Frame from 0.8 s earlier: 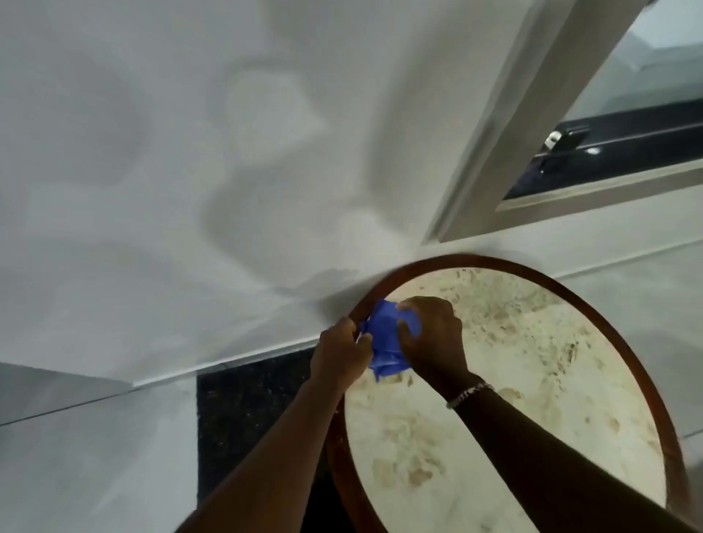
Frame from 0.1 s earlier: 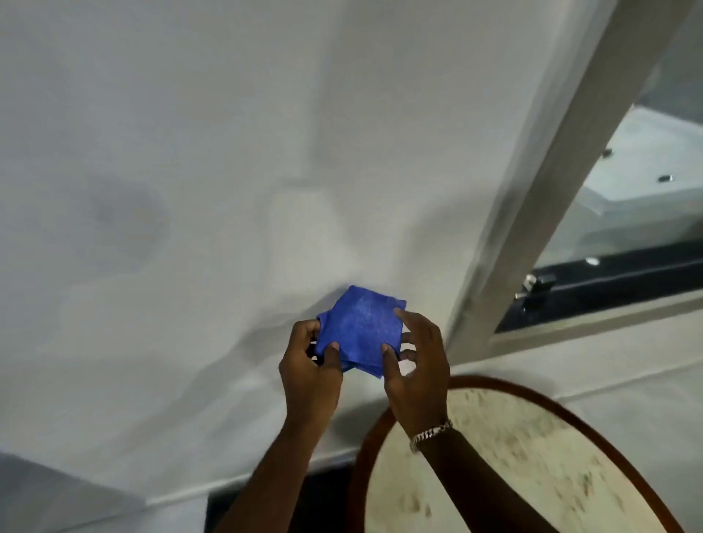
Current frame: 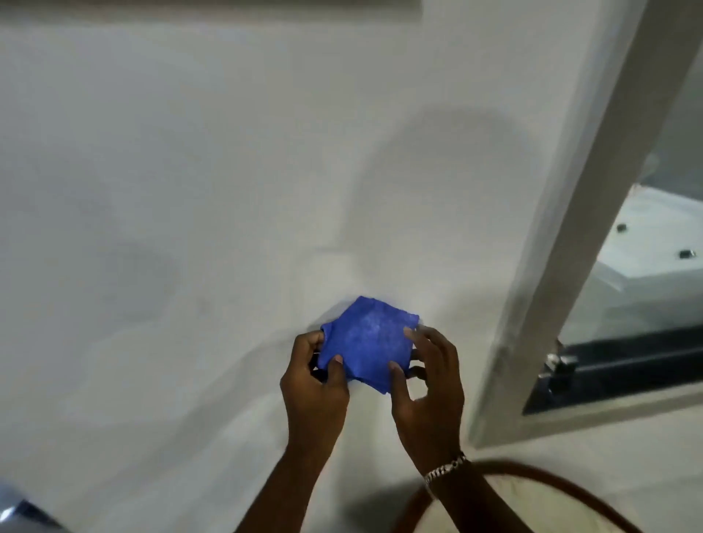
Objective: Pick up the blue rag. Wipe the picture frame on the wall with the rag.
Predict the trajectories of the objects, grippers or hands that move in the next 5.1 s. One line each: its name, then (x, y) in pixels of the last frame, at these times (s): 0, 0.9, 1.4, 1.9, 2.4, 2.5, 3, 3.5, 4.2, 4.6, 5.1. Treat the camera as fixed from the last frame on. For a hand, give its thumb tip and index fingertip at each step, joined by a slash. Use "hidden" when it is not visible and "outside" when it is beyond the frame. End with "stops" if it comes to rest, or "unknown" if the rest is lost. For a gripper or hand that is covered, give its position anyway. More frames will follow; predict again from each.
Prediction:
blue rag: (369, 343) outside outside outside outside outside outside outside outside outside outside
left hand: (339, 356)/(331, 336) outside outside outside outside outside outside outside outside unknown
right hand: (392, 362)/(407, 331) outside outside outside outside outside outside outside outside outside outside

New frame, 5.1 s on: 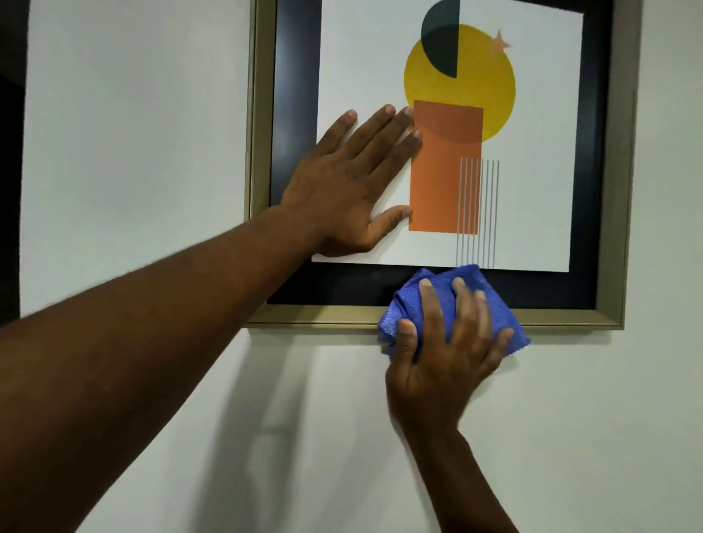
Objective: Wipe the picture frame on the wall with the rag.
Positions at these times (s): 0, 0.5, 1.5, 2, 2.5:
blue rag: (453, 316) (488, 313) (510, 318) (572, 330) outside
left hand: (408, 202)/(414, 122) (414, 194)/(417, 114) (446, 248)/(429, 177) (533, 327)/(512, 301) outside
right hand: (404, 313)/(424, 280) (460, 300)/(477, 283) (475, 343)/(480, 288) (565, 354)/(569, 313) outside

